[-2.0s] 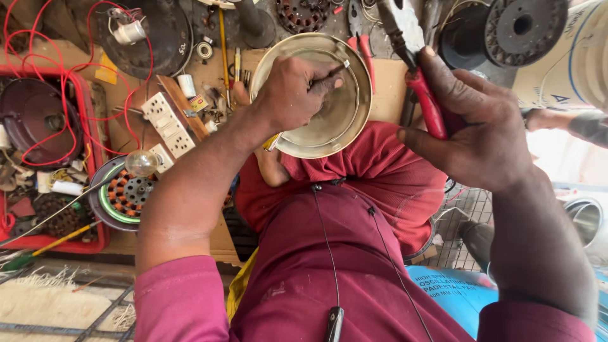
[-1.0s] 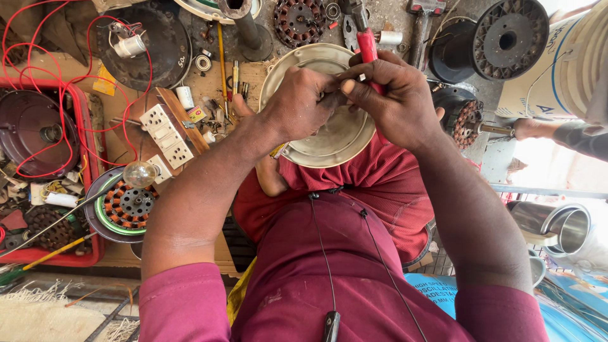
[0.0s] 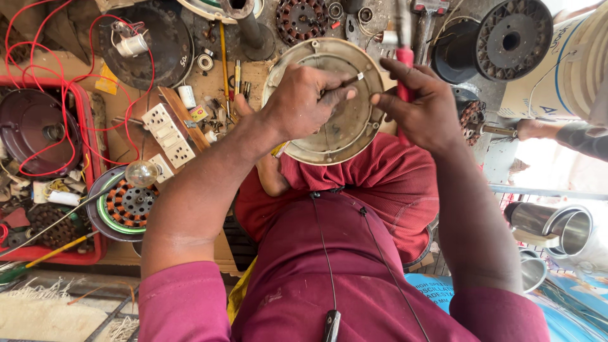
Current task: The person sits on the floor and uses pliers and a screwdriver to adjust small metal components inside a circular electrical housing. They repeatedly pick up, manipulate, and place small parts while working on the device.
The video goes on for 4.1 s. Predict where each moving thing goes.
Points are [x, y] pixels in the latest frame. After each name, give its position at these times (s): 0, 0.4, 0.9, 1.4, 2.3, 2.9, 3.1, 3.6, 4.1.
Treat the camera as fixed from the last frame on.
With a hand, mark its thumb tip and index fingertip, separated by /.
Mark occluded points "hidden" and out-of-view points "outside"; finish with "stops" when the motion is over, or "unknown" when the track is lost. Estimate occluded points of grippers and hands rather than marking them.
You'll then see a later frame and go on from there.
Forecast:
dark red-handled pliers: [405, 62] [396, 107] [379, 144] [367, 163] [381, 55] stops
translucent yellow-handled screwdriver: [279, 150] [285, 152] [292, 153] [293, 152] [285, 156] [285, 156] [286, 155] stops
slim yellow and white tester screwdriver: [348, 82] [342, 80] [342, 75] [342, 75] [357, 89] [364, 88] stops
left hand: [353, 96]/[348, 94] [354, 87]/[349, 88] [356, 85]/[353, 85] [357, 86]/[355, 82] [350, 104]/[349, 110] [353, 104]/[362, 100] [359, 104]/[363, 102] stops
right hand: [371, 100]/[381, 58] [375, 120]/[385, 99] [358, 146]/[372, 135] [351, 152]/[364, 145] [353, 96]/[354, 87] stops

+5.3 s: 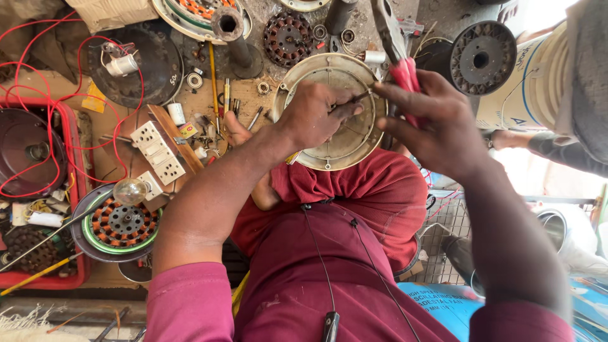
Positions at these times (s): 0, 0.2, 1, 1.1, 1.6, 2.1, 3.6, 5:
round cream metal fan housing: [330, 112] [330, 111] [326, 107] [327, 107] [325, 106] [321, 107] [322, 133] [322, 134]
dark red-handled pliers: [403, 71] [387, 65] [388, 62] [387, 62] [387, 64] [497, 60] [401, 81] [377, 97]
slim yellow and white tester screwdriver: [357, 98] [359, 96] [355, 91] [355, 91] [354, 92] [351, 98] [366, 118] [351, 128]
left hand: [360, 109]/[358, 110] [365, 106]/[363, 107] [369, 108]/[367, 100] [368, 107]/[365, 103] [360, 107]/[361, 101] [356, 109]/[352, 104] [351, 130]/[352, 126] [347, 137]/[350, 133]
right hand: [383, 128]/[383, 81] [367, 108]/[368, 84] [361, 97]/[360, 82] [359, 96]/[358, 82] [359, 98]/[357, 85] [424, 142]/[450, 62] [376, 108]/[379, 102] [352, 131]/[360, 123]

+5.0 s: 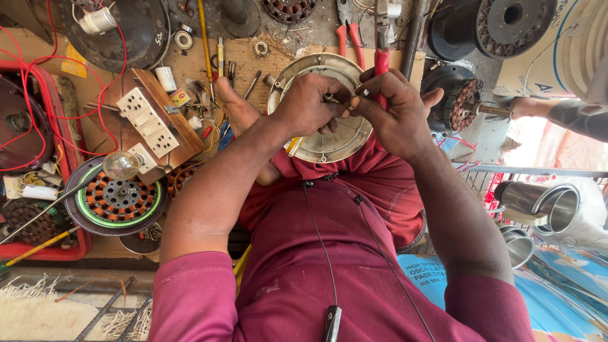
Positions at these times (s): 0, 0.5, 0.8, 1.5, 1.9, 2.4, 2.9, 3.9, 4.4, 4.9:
round cream metal fan housing: [321, 108] [325, 87] [320, 73] [295, 77] [45, 99] [230, 90] [286, 50] [295, 61] [298, 59] [300, 57]
dark red-handled pliers: [382, 62] [404, 77] [552, 65] [384, 89] [379, 55] [371, 69] stops
translucent yellow-handled screwdriver: [294, 146] [298, 140] [298, 134] [288, 138] [105, 234] [237, 170] [302, 106] [313, 100] [318, 96] [308, 101]
slim yellow and white tester screwdriver: [353, 101] [352, 76] [348, 63] [286, 74] [34, 157] [219, 109] [301, 59] [228, 40] [272, 58] [313, 74]
left hand: [349, 111]/[352, 105] [350, 95]/[351, 89] [349, 82]/[348, 75] [306, 72]/[304, 62] [32, 157]/[6, 144] [224, 111]/[219, 99] [314, 60]/[312, 50] [324, 77]/[318, 62] [317, 73]/[303, 53] [295, 63]/[303, 60]
right hand: [355, 104]/[363, 94] [401, 133]/[412, 55] [484, 115]/[566, 14] [374, 111]/[396, 78] [340, 98]/[360, 67] [270, 102]/[270, 85] [326, 58]/[328, 37] [239, 28]/[243, 29] [378, 30]/[370, 31] [316, 86]/[319, 83]

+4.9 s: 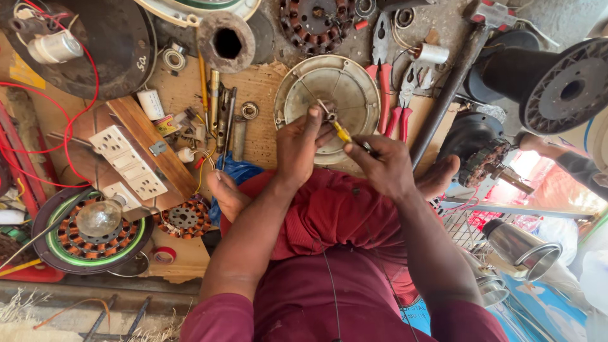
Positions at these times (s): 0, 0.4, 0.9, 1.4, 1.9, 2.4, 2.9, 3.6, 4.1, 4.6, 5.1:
round cream metal fan housing: [328, 108] [318, 110] [324, 105] [324, 102] [324, 102] [326, 103] [326, 105] [324, 110] [325, 116] [341, 117] [337, 116]
dark red-handled pliers: [402, 107] [402, 107] [402, 107] [402, 107] [402, 107] [402, 107] [402, 107] [428, 145] [360, 91] [377, 91] [377, 95]
translucent yellow-handled screwdriver: [332, 165] [322, 172] [323, 160] [323, 148] [324, 136] [322, 177] [319, 175] [317, 180] [314, 183] [318, 178] [317, 178]
slim yellow and white tester screwdriver: [341, 132] [333, 147] [380, 97] [368, 90] [379, 91] [376, 114] [379, 118] [348, 140] [364, 143] [399, 128] [395, 130]
left hand: [322, 118]/[330, 109] [334, 122]/[336, 106] [331, 116]/[335, 100] [331, 114]/[335, 95] [346, 129]/[349, 102] [348, 123]/[357, 109] [350, 121]/[359, 109] [347, 129]/[351, 121] [343, 129]/[346, 134] [343, 127]/[346, 111] [344, 128]/[345, 111]
right hand: [342, 149]/[346, 140] [324, 158]/[327, 158] [359, 110]/[358, 98] [350, 108]/[346, 97] [352, 112]/[353, 99] [382, 126]/[390, 98] [385, 140]/[422, 107] [408, 195]/[431, 131] [339, 138]/[341, 117] [353, 129]/[363, 116] [353, 133]/[363, 125]

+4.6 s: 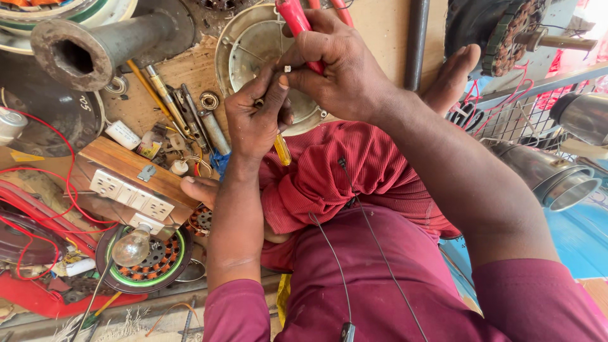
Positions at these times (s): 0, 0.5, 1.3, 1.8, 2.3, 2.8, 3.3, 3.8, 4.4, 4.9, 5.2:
round cream metal fan housing: [277, 70] [273, 71] [255, 63] [241, 63] [252, 71] [245, 81] [251, 66] [256, 65] [242, 80] [245, 74] [245, 68]
dark red-handled pliers: [299, 21] [302, 25] [310, 34] [420, 150] [400, 22] [362, 42] [363, 35] stops
translucent yellow-handled screwdriver: [282, 149] [281, 149] [282, 145] [274, 148] [282, 146] [287, 150] hidden hidden [277, 150] [269, 152] [258, 153]
slim yellow and white tester screwdriver: [285, 73] [290, 76] [285, 79] [286, 72] [289, 63] [294, 73] [325, 52] [333, 57] outside stops
thin steel rod: [197, 119] [197, 119] [197, 119] [197, 119] [197, 119] [197, 119] [197, 119] [197, 121] [229, 79] outside outside
left hand: [283, 82]/[283, 60] [285, 83]/[282, 61] [288, 81]/[286, 65] [283, 84]/[283, 67] [289, 79]/[289, 68] [288, 77]/[281, 62] [304, 67]/[300, 50] [305, 62]/[302, 40] [295, 86]/[286, 63] [281, 94]/[268, 75] [271, 94]/[257, 71]
right hand: [283, 83]/[283, 64] [287, 87]/[290, 73] [300, 99]/outside [339, 163]/[339, 141] [381, 91]/[393, 27] [334, 61]/[338, 30] [160, 90]/[164, 87] [155, 75]/[170, 72] [265, 106]/[236, 83] [297, 6]/outside outside

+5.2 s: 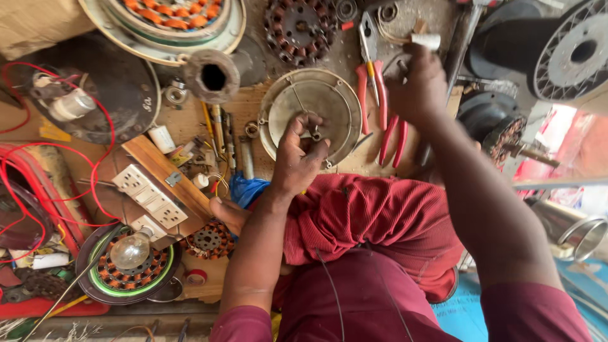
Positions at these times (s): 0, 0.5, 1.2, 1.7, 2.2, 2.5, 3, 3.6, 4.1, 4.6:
round cream metal fan housing: [311, 119] [314, 117] [317, 119] [316, 119] [328, 125] [336, 123] [334, 122] [332, 122] [321, 123] [321, 117]
dark red-handled pliers: [396, 128] [396, 128] [396, 128] [396, 128] [396, 128] [396, 128] [396, 128] [396, 128] [396, 128] [435, 124]
translucent yellow-handled screwdriver: [302, 191] [324, 165] [330, 165] [332, 163] [339, 167] [340, 168] [351, 164] [329, 181] [323, 181] [321, 183]
thin steel rod: [403, 76] [357, 120] [344, 128] [337, 132] [318, 130] [319, 132] [321, 133] [327, 127] [309, 122] [310, 120]
left hand: [326, 144]/[321, 123] [322, 141]/[303, 113] [326, 140]/[312, 116] [329, 142]/[326, 115] [329, 145]/[324, 117] [336, 159]/[329, 120] [339, 140]/[338, 118] [344, 136]/[350, 128] [335, 125]/[335, 120] [336, 125]/[336, 123]
right hand: [389, 76]/[400, 45] [355, 121]/[357, 112] [339, 131]/[342, 128] [335, 137]/[336, 126] [334, 136]/[329, 123] [341, 137]/[335, 126] [344, 136]/[340, 126] [342, 134]/[339, 123] [388, 147]/[428, 100] [432, 141]/[427, 115]

